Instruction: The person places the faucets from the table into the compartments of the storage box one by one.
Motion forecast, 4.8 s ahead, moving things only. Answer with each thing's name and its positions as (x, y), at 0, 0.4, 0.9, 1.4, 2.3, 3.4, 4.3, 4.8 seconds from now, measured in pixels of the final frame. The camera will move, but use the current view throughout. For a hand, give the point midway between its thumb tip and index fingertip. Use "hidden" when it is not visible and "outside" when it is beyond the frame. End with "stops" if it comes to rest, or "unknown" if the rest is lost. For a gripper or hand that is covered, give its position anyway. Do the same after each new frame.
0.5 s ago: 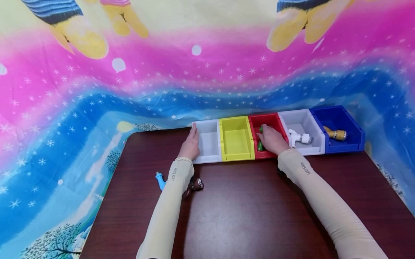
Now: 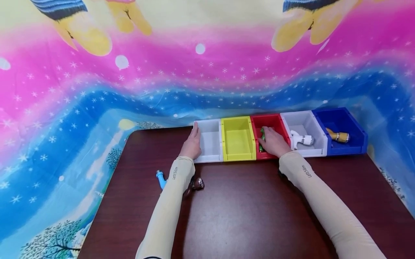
right hand: (264, 135) (263, 135) (263, 135) (263, 136) (263, 135) (261, 133) (317, 115) (317, 116)

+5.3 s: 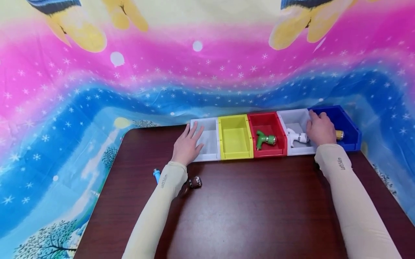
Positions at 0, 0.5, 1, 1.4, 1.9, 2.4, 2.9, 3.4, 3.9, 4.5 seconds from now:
brown faucet: (191, 183) (191, 183) (193, 181) (203, 177) (211, 171) (217, 171) (221, 175) (222, 170) (223, 166) (234, 145)
left hand: (205, 136) (202, 177) (201, 181) (212, 179) (219, 170) (223, 170) (227, 175) (228, 171) (227, 168) (240, 146)

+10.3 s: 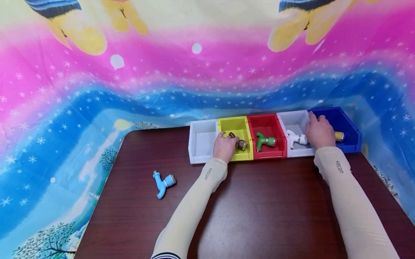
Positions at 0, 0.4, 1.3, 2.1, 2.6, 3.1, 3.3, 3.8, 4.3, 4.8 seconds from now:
left hand: (237, 142) (238, 142) (238, 141) (238, 140) (239, 140) (238, 138) (223, 137) (176, 162) (170, 182) (171, 180)

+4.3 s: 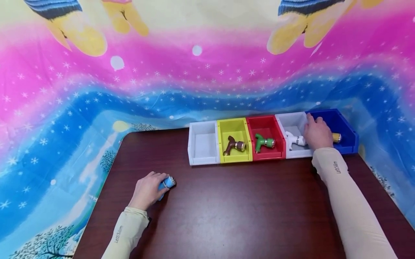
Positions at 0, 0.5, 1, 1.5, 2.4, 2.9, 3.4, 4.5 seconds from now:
light blue faucet: (163, 185) (164, 183) (173, 173) (178, 165) (182, 161) (184, 157) (183, 160) (186, 163)
left hand: (170, 183) (170, 182) (180, 174) (185, 167) (187, 164) (184, 162) (183, 160) (186, 158)

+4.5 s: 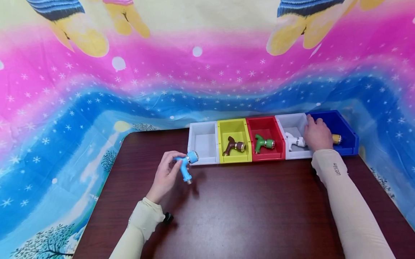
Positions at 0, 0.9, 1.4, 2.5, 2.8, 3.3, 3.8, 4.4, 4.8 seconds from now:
light blue faucet: (185, 163) (188, 152) (201, 142) (205, 142) (206, 142) (208, 145) stops
left hand: (186, 158) (192, 152) (204, 141) (206, 139) (207, 140) (209, 145) stops

